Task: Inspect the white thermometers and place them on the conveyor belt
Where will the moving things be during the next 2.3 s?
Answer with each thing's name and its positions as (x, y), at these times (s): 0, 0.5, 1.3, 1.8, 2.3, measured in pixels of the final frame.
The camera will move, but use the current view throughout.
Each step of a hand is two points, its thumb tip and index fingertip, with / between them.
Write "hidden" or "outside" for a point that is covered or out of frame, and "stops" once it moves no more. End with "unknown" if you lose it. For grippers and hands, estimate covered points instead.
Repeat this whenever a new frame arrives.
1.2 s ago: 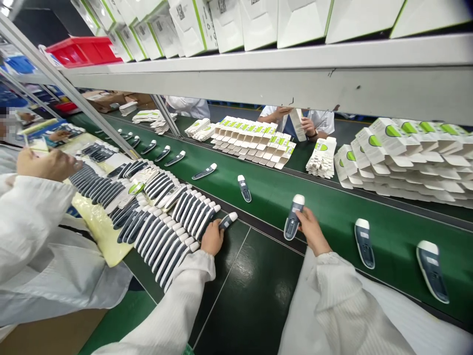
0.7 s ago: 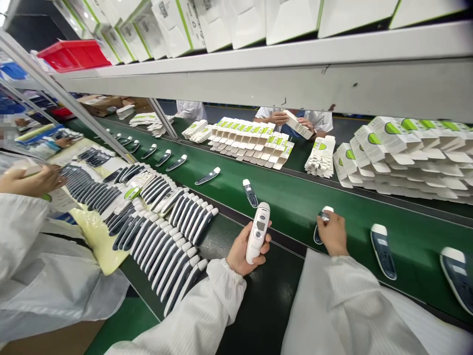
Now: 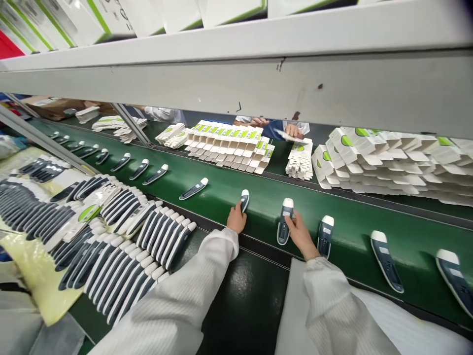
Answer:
white and navy thermometer: (285, 222) (307, 248) stops
white and navy thermometer: (243, 203) (258, 232) (284, 223) (299, 234) (299, 234)
white and navy thermometer: (180, 246) (180, 246) (203, 251) (244, 242) (268, 219)
white and navy thermometer: (194, 189) (194, 189) (194, 189) (194, 189) (229, 199)
left hand: (248, 212)/(245, 202) (258, 253)/(257, 233) (207, 242)/(219, 236) (242, 230)/(248, 221) (233, 201)/(232, 199)
right hand: (285, 215)/(286, 212) (268, 227)/(266, 222) (284, 216)/(286, 214) (248, 236)/(244, 229) (270, 212)/(268, 208)

